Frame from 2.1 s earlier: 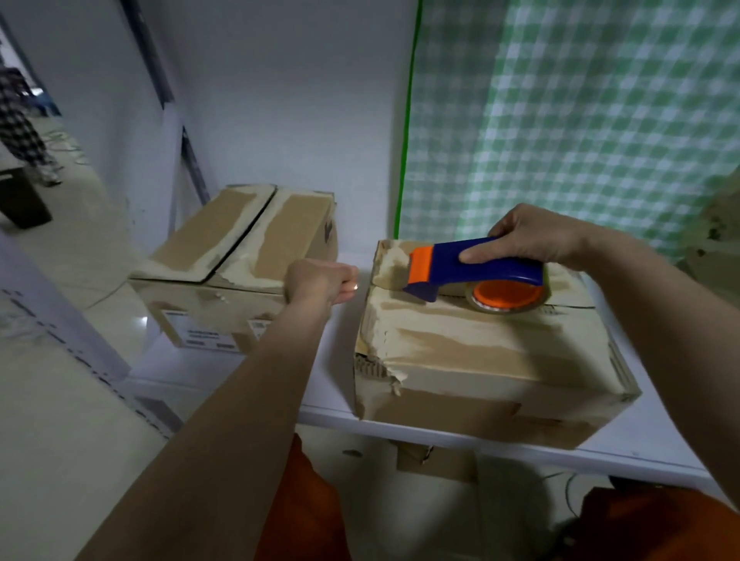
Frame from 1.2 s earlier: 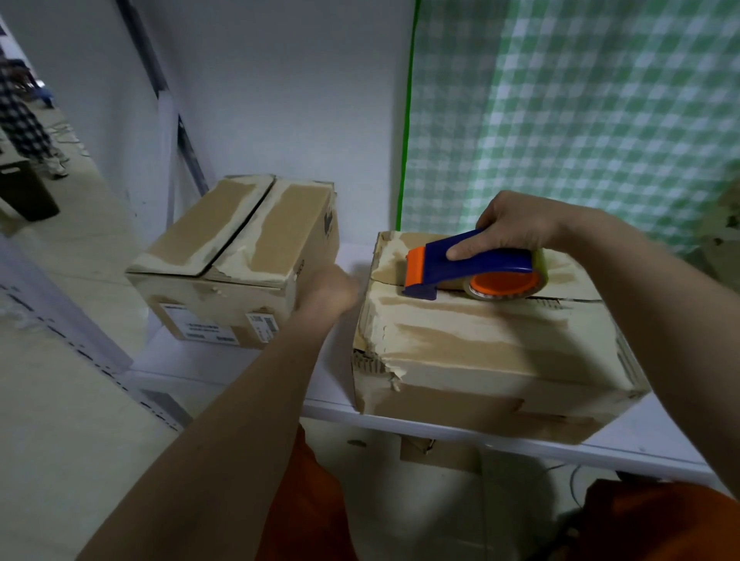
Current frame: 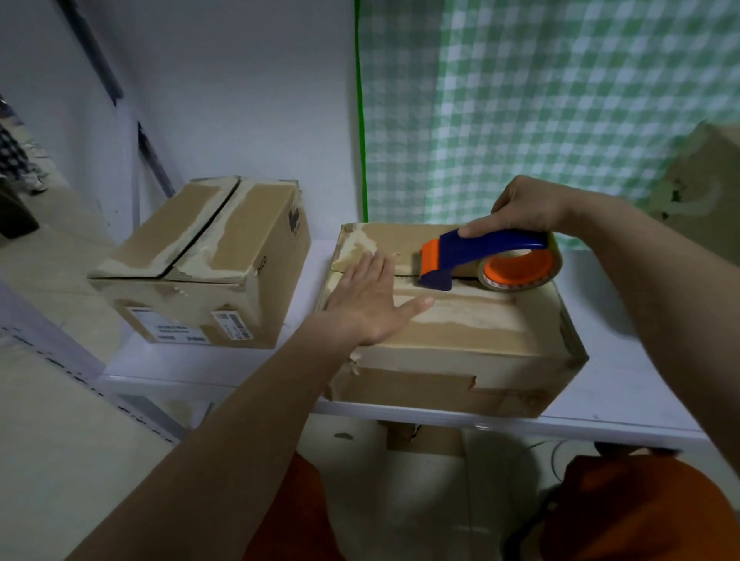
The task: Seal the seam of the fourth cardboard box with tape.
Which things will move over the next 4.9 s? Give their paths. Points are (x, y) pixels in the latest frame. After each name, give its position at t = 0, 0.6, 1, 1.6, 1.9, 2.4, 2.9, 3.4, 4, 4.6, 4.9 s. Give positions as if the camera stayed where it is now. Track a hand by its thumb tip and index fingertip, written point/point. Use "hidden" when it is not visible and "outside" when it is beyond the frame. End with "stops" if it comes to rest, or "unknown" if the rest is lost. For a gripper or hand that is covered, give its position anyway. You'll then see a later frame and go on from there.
worn cardboard box: (449, 322) (451, 320) (452, 316) (451, 313) (453, 311) (421, 287) (415, 285) (416, 284) (407, 282) (405, 282) (425, 295)
blue and orange tape dispenser: (491, 258) (549, 257) (549, 257) (631, 249) (631, 262) (577, 299) (570, 326) (582, 357) (551, 340) (561, 346) (597, 353)
left hand: (426, 298)/(389, 253) (429, 301)/(393, 256) (525, 364)/(469, 263) (507, 365)/(468, 269) (598, 361)/(514, 265) (499, 332)/(484, 261) (470, 310)/(478, 258) (482, 304)/(473, 262) (490, 281)/(476, 246) (480, 304)/(481, 245) (458, 332)/(495, 276)
right hand: (457, 232)/(491, 241) (519, 230)/(550, 243) (515, 235)/(554, 244) (598, 231)/(625, 242) (612, 242)/(628, 253) (568, 273)/(581, 300) (571, 310)/(563, 340) (581, 343)/(581, 372) (522, 321)/(542, 340) (545, 327)/(562, 356) (597, 337)/(600, 367)

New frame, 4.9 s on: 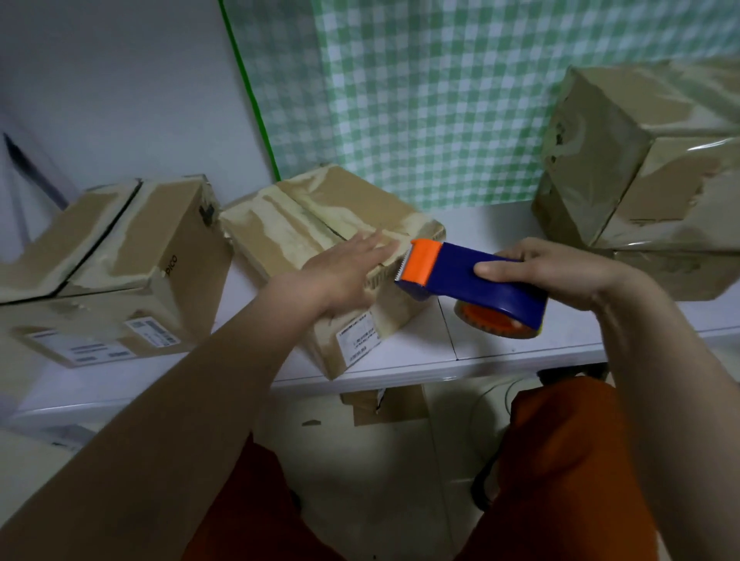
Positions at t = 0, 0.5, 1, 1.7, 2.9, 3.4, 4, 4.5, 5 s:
blue and orange tape dispenser: (474, 286) (453, 295) (427, 299) (376, 321) (338, 280) (333, 263) (335, 268) stops
left hand: (371, 294)/(398, 235) (399, 292)/(394, 234) (362, 283)/(368, 238) (312, 304)/(329, 304) (231, 289)/(238, 309) (226, 285)/(233, 303) (230, 314)/(241, 338) (265, 316)/(255, 286) (253, 307)/(250, 281)
right hand: (470, 270)/(481, 298) (460, 285)/(457, 306) (435, 289)/(429, 311) (390, 312)/(370, 318) (304, 271)/(343, 278) (285, 257)/(335, 260) (291, 267)/(338, 269) (289, 271)/(333, 272) (290, 273)/(334, 274)

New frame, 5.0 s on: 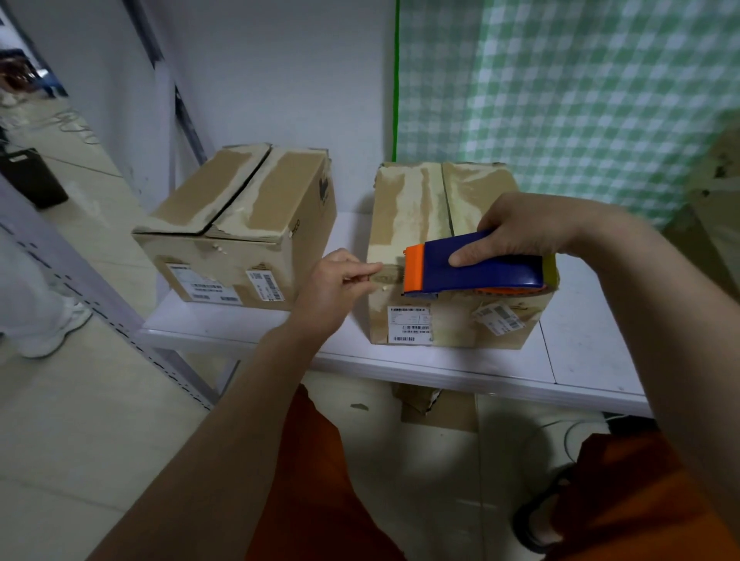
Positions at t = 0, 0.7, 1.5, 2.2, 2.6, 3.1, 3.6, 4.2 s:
worn cardboard box: (454, 252) (457, 252) (462, 251) (463, 249) (458, 247) (469, 246) stops
blue and orange tape dispenser: (481, 265) (538, 266) (576, 268) (652, 268) (658, 270) (719, 276) outside (720, 284)
left hand: (375, 283)/(378, 258) (398, 277)/(397, 265) (466, 273)/(460, 266) (507, 278)/(511, 264) (510, 286)/(520, 263) (535, 279)/(522, 256) (556, 268)/(540, 227) (557, 273)/(531, 228)
right hand: (443, 257)/(475, 267) (498, 265)/(531, 272) (535, 263)/(567, 269) (607, 265)/(640, 272) (632, 270)/(641, 276) (682, 275)/(707, 287) (724, 269)/(721, 282) (652, 291)/(711, 284)

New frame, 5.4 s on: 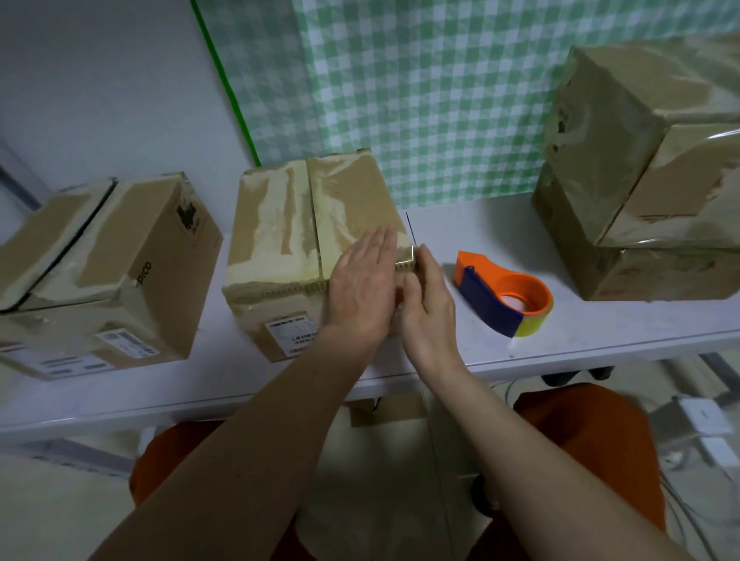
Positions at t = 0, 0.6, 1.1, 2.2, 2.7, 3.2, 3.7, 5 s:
worn cardboard box: (317, 252) (317, 253) (314, 262) (307, 270) (316, 273) (321, 271) (306, 271) (319, 266)
blue and orange tape dispenser: (504, 295) (504, 295) (504, 295) (504, 295) (504, 295) (504, 295) (504, 295) (473, 248)
left hand: (389, 255)/(384, 210) (408, 284)/(372, 213) (298, 267)/(271, 240) (276, 309)/(271, 280) (285, 254)/(269, 239) (359, 307)/(376, 257) (373, 309)/(362, 242) (420, 242)/(378, 189)
right hand: (408, 274)/(418, 245) (403, 230)/(395, 229) (378, 251)/(374, 239) (362, 222)/(388, 218) (372, 263)/(386, 270) (374, 239)/(404, 223) (387, 260)/(394, 255) (478, 270)/(489, 271)

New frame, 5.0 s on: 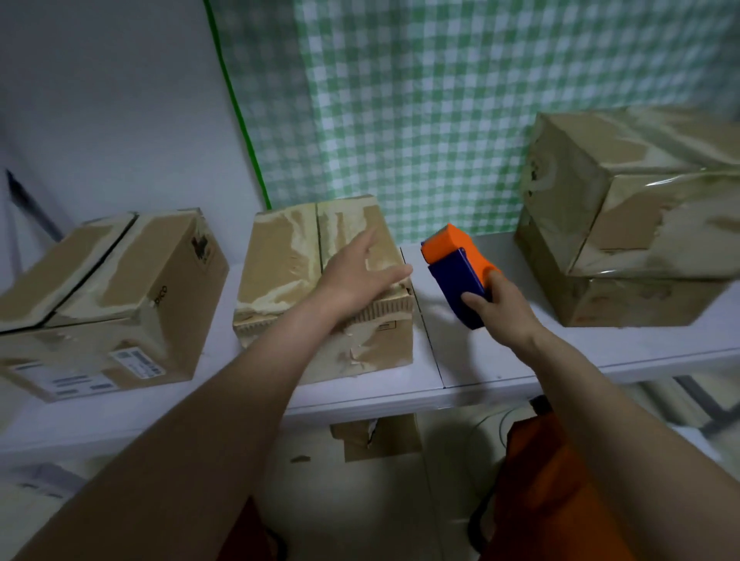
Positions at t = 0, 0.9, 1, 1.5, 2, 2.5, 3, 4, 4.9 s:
blue and orange tape dispenser: (459, 273) (318, 377) (298, 383) (245, 381) (271, 337) (286, 314) (288, 312) (306, 317) (419, 297)
left hand: (414, 267)/(377, 223) (324, 316)/(331, 311) (292, 299)/(318, 306) (271, 320)/(277, 322) (217, 306)/(223, 317) (219, 307)/(221, 348) (220, 307)/(226, 306) (272, 317)/(284, 294) (347, 344)/(336, 285)
right hand: (466, 295)/(475, 296) (375, 366)/(373, 364) (368, 367)/(364, 365) (313, 354)/(327, 351) (308, 313)/(353, 308) (297, 303)/(348, 290) (298, 305)/(349, 294) (294, 308)/(348, 296) (386, 298)/(431, 285)

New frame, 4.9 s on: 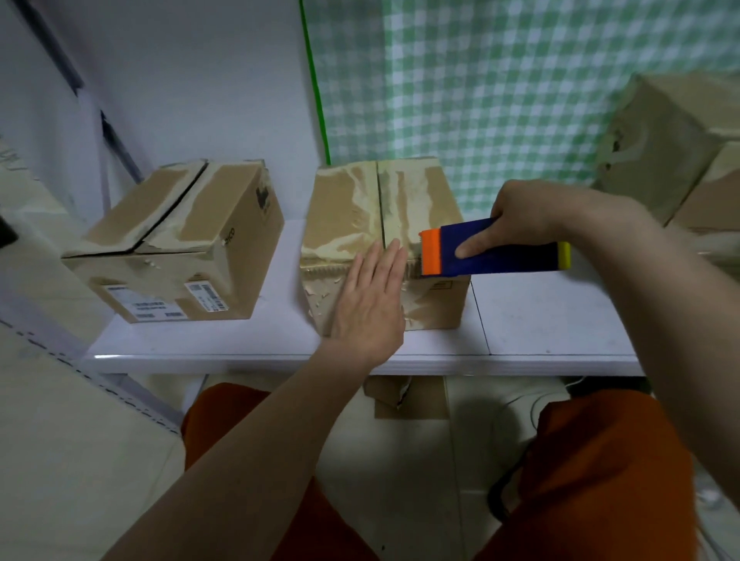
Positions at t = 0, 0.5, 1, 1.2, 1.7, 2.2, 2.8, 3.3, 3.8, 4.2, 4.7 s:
blue and orange tape dispenser: (495, 248) (573, 244) (569, 249) (581, 249) (597, 259) (535, 263) (531, 283) (531, 289) stops
left hand: (403, 298)/(399, 238) (401, 307)/(396, 240) (476, 284)/(463, 228) (483, 290)/(464, 233) (478, 253)/(454, 216) (473, 256)/(450, 221) (467, 254)/(453, 217) (443, 271)/(444, 222) (441, 288)/(425, 220) (390, 262)/(391, 237) (352, 268)/(342, 242)
right hand: (452, 252)/(498, 246) (535, 247)/(578, 253) (530, 253)/(570, 255) (551, 252)/(576, 260) (557, 259)/(593, 263) (526, 257)/(541, 252) (516, 299)/(522, 296) (458, 246)/(461, 240) (441, 242)/(441, 232) (393, 259)/(411, 248) (404, 263)/(411, 222)

